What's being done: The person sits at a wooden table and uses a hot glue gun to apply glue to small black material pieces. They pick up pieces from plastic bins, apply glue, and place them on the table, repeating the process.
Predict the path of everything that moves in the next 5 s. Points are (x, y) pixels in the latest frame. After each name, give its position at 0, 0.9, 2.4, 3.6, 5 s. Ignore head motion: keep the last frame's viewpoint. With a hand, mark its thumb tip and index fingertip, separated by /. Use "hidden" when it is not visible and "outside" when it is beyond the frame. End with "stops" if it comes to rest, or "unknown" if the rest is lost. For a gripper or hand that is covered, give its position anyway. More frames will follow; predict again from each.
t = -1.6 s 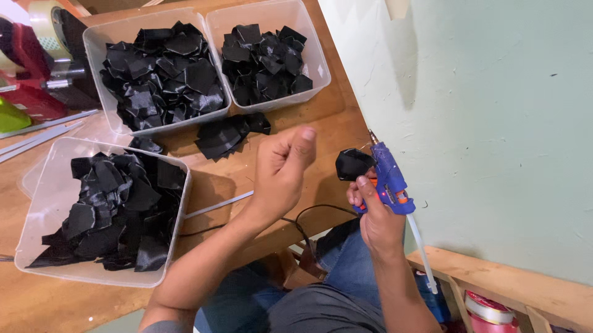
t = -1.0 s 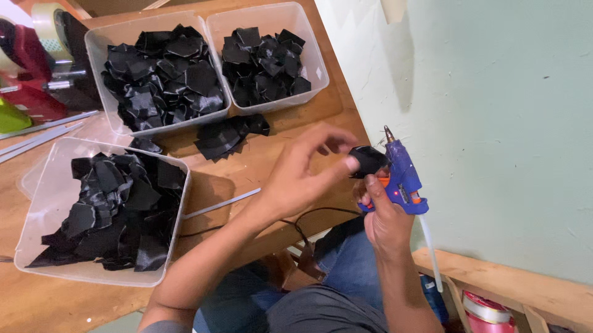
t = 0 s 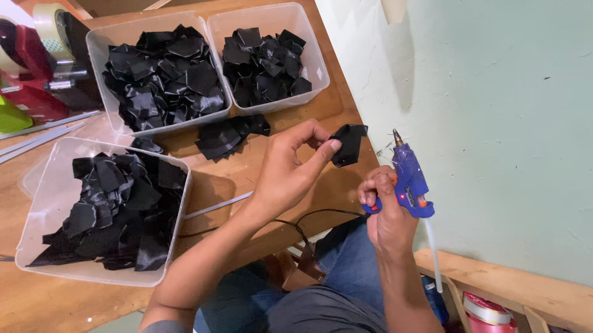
blue hot glue gun: (410, 179) (406, 176) (400, 192) (385, 198) (338, 204)
folded black fabric petal: (347, 144) (333, 127) (261, 153) stops
black fabric petal: hidden hidden hidden (226, 163) (308, 243)
left hand: (335, 143)/(333, 148) (318, 128)/(320, 131) (214, 227)/(212, 239) (234, 176)/(238, 175) (298, 262)/(297, 235)
right hand: (380, 172)/(372, 185) (368, 178)/(367, 177) (374, 195)/(371, 196) (364, 201)/(359, 202) (316, 224)/(326, 224)

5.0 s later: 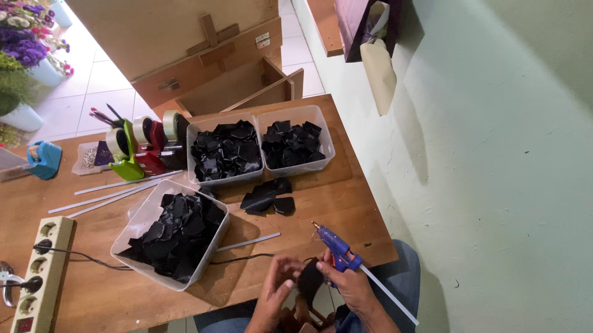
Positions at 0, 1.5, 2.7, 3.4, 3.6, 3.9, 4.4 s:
blue hot glue gun: (337, 248) (341, 255) stops
black fabric petal: (310, 279) (297, 258) (310, 275) (305, 270) (314, 278) (314, 282) (308, 280)
left hand: (292, 281)/(297, 264) (296, 257)/(296, 250) (306, 259)/(311, 271) (317, 266)/(315, 268) (318, 269)/(316, 274) (314, 268)/(320, 264) (303, 266)/(306, 264)
right hand: (319, 264)/(327, 264) (336, 258)/(330, 262) (324, 268)/(319, 265) (317, 271)/(318, 261) (326, 262)/(325, 260) (323, 262)/(324, 263) (323, 266)/(322, 262)

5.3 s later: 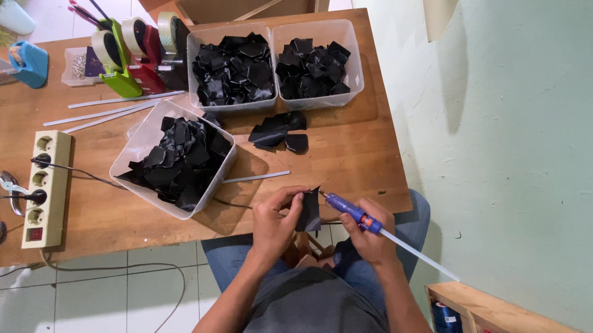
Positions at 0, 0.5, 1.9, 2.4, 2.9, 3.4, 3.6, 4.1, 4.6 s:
blue hot glue gun: (352, 212) (359, 202) (356, 203) (347, 203) (354, 202) (356, 204) (349, 206) (357, 204) (362, 204)
black fabric petal: (309, 210) (325, 229) (327, 228) (325, 227) (323, 226) (316, 214) (317, 214) (325, 215) (323, 214)
left hand: (301, 196)/(310, 190) (327, 211)/(334, 205) (328, 213)/(333, 212) (323, 214)/(329, 214) (319, 211)/(321, 211) (304, 199)/(304, 206) (305, 199)/(303, 206) (315, 206)/(315, 209) (303, 211)/(312, 206)
right hand: (341, 213)/(352, 222) (336, 207)/(338, 204) (332, 212)/(336, 199) (330, 215)/(331, 212) (333, 215)/(335, 212) (335, 214)/(339, 215) (328, 221)/(333, 213) (336, 214)/(339, 209) (341, 212)/(342, 208)

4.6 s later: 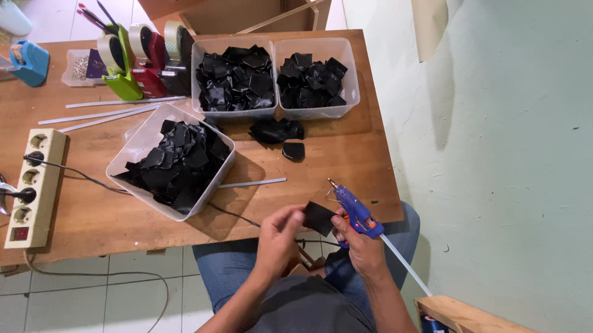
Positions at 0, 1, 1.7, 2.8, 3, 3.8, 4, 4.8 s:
blue hot glue gun: (357, 211) (351, 233) (342, 226) (356, 216) (353, 214) (359, 212) (350, 220) (344, 227)
black fabric petal: (319, 218) (290, 196) (292, 196) (319, 219) (316, 219) (318, 213) (302, 202) (301, 199)
left hand: (300, 214)/(308, 210) (289, 198)/(289, 203) (289, 201)/(290, 200) (328, 239)/(323, 231) (324, 224)/(323, 225) (318, 222)/(315, 219) (299, 208)/(299, 200) (296, 210)/(298, 200)
right hand: (336, 217)/(336, 214) (338, 235)/(338, 235) (330, 227)/(330, 226) (328, 222)/(335, 218) (327, 224)/(334, 210) (338, 215)/(336, 214) (340, 225)/(332, 221) (337, 228)/(328, 233)

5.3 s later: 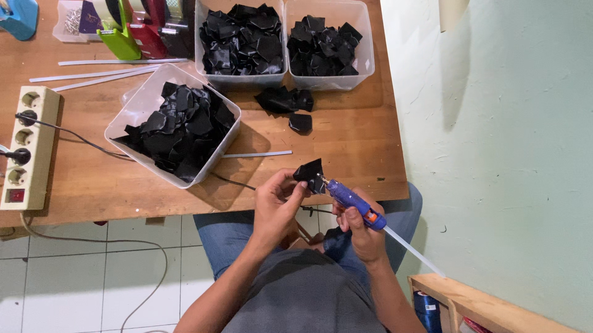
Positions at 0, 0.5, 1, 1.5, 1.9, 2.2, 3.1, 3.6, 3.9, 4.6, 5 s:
blue hot glue gun: (355, 203) (353, 208) (364, 208) (356, 211) (353, 204) (363, 200) (366, 192) (360, 191) (365, 189) (362, 191) (365, 195)
black fabric petal: (310, 175) (313, 181) (312, 180) (312, 175) (314, 179) (316, 182) (332, 189) (323, 186) (266, 150) (273, 162) (273, 162)
left hand: (305, 186)/(308, 176) (309, 194)/(311, 186) (304, 190)/(308, 182) (304, 188)/(309, 177) (303, 185)/(309, 177) (311, 186)/(314, 180) (329, 199)/(332, 188) (322, 193)/(322, 190) (275, 163)/(275, 151) (278, 164)/(281, 164) (278, 165)/(285, 182)
right hand: (349, 205)/(339, 211) (346, 211)/(336, 216) (359, 210)/(344, 210) (347, 212)/(340, 219) (345, 203)/(347, 216) (338, 203)/(340, 196) (338, 191)/(344, 186) (334, 196)/(337, 198) (339, 190)/(337, 191) (337, 193)/(334, 194) (339, 193)/(337, 199)

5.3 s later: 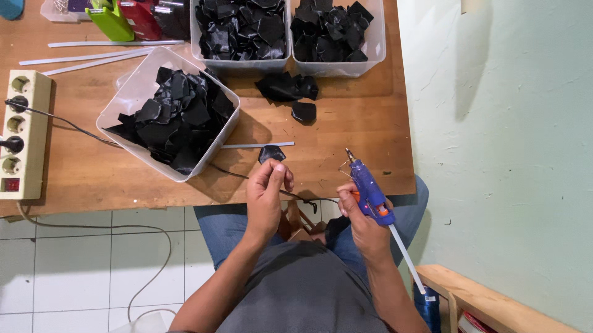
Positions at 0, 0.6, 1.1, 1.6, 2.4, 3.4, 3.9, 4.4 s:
blue hot glue gun: (370, 191) (370, 188) (363, 187) (352, 182) (374, 172) (391, 180) (386, 177) (387, 175)
black satin fabric piece: (276, 88) (276, 88) (276, 88) (276, 88) (276, 88) (281, 82) (279, 104) (276, 93)
left hand: (281, 164)/(288, 180) (292, 166)/(297, 181) (306, 177)/(312, 188) (315, 173)/(321, 179) (291, 156)/(294, 186) (283, 95)/(281, 91) (275, 125)/(278, 124) (273, 103)/(273, 97)
right hand: (340, 191)/(339, 191) (343, 189)/(339, 190) (336, 190)/(333, 188) (330, 185)/(327, 185) (348, 173)/(344, 174) (364, 179)/(361, 179) (358, 177)/(355, 176) (362, 177)/(357, 177)

